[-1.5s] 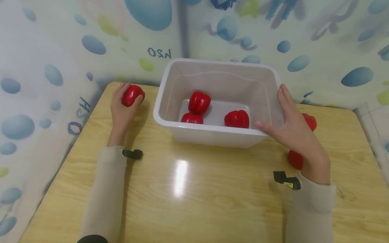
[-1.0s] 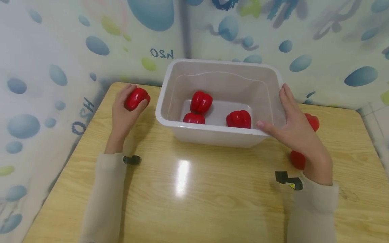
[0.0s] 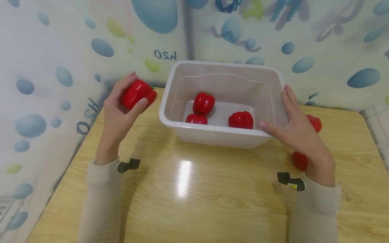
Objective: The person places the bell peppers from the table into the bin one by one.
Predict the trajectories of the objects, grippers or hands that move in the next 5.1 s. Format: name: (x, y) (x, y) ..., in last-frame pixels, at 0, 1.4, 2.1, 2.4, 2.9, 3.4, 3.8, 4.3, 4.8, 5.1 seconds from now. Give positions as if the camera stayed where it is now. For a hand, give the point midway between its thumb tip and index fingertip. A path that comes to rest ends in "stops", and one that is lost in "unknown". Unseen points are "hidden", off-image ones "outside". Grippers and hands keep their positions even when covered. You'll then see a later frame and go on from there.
red bell pepper: (139, 95) (158, 94) (165, 94) (168, 94) (189, 109) (190, 113) stops
left hand: (138, 88) (161, 94) (168, 94) (171, 94) (172, 92) (165, 89) (163, 89) (168, 94) (176, 97) (178, 99)

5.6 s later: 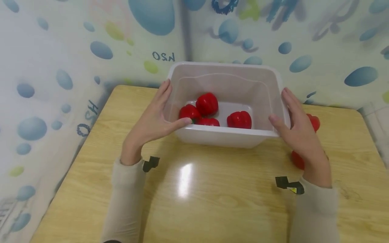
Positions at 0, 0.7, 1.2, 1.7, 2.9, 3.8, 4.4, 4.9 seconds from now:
red bell pepper: (299, 160) (299, 160) (299, 160) (299, 160) (308, 156) (309, 146) (309, 139) (324, 125)
right hand: (272, 102) (290, 118) (296, 139) (315, 162) (310, 152) (306, 140) (309, 131) (327, 115)

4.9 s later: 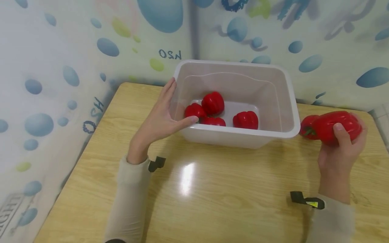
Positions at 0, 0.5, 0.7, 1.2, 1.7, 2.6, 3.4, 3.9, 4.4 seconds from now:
red bell pepper: (337, 128) (354, 118) (348, 115) (318, 114) (310, 112) (292, 112) (259, 123) (250, 127) (250, 127)
right hand: (338, 117) (354, 108) (345, 103) (311, 104) (303, 109) (285, 109) (280, 109) (290, 106) (314, 105)

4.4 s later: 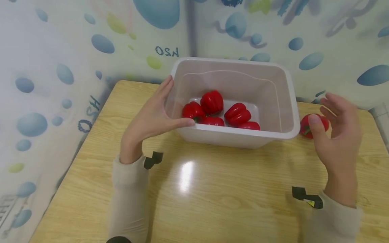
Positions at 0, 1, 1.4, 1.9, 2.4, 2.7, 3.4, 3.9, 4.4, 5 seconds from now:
red bell pepper: (314, 126) (314, 126) (314, 126) (314, 126) (314, 126) (315, 126) (316, 123) (314, 120) (313, 117) (326, 116)
right hand: (314, 104) (331, 137) (327, 140) (320, 135) (317, 125) (313, 122) (312, 113) (308, 111) (306, 109) (314, 106)

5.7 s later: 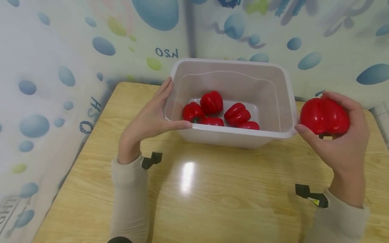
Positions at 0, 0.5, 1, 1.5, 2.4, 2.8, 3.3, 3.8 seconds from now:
red bell pepper: (325, 118) (318, 121) (314, 122) (311, 123) (300, 119) (263, 116) (256, 110) (256, 110)
right hand: (310, 111) (305, 114) (301, 118) (298, 118) (288, 117) (287, 110) (291, 108) (301, 104)

